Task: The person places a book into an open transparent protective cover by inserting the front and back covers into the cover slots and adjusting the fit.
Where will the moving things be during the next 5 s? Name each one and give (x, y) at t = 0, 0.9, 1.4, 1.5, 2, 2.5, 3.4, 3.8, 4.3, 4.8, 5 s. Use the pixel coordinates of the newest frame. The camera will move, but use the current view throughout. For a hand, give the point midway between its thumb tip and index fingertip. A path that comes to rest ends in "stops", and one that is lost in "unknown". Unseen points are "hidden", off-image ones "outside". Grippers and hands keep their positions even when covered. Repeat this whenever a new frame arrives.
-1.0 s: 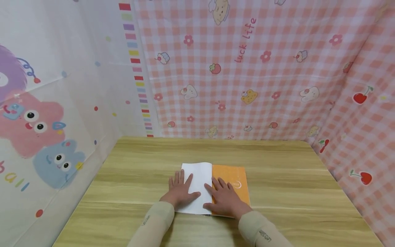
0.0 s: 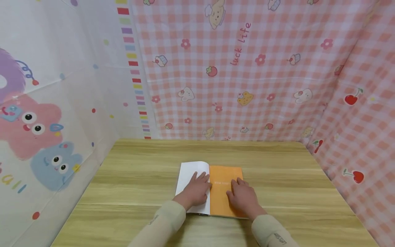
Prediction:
left hand: (207, 187) (223, 203) (223, 203) (223, 203) (225, 203) (225, 197) (211, 166) (201, 163) (194, 165) (185, 162) (178, 168)
right hand: (227, 183) (237, 179) (239, 178) (239, 178) (242, 176) (235, 175) (224, 165) (241, 171) (235, 168) (232, 171) (231, 172)

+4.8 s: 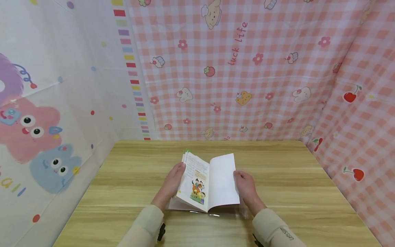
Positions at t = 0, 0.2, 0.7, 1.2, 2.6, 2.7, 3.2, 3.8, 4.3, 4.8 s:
purple paperback book: (208, 185) (207, 185) (205, 185) (201, 184) (185, 184) (185, 184) (180, 182) (180, 183) (191, 184) (193, 183)
transparent plastic book cover: (235, 210) (235, 210) (235, 210) (233, 204) (216, 197) (217, 197) (215, 193) (215, 192) (225, 181) (227, 178)
left hand: (184, 162) (177, 168) (198, 172) (215, 173) (208, 184) (207, 184) (200, 180) (197, 179) (208, 177) (207, 178)
right hand: (231, 170) (230, 172) (227, 171) (222, 171) (213, 190) (213, 190) (218, 189) (221, 188) (213, 188) (214, 188)

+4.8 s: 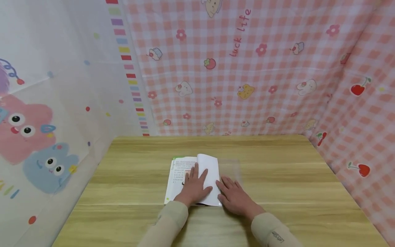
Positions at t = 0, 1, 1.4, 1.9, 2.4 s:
purple paperback book: (194, 180) (206, 179) (207, 182) (208, 183) hidden
transparent plastic book cover: (228, 176) (241, 174) (242, 174) (233, 176) hidden
left hand: (208, 175) (215, 172) (214, 175) (214, 160) unknown
right hand: (215, 185) (221, 181) (231, 174) (228, 162) unknown

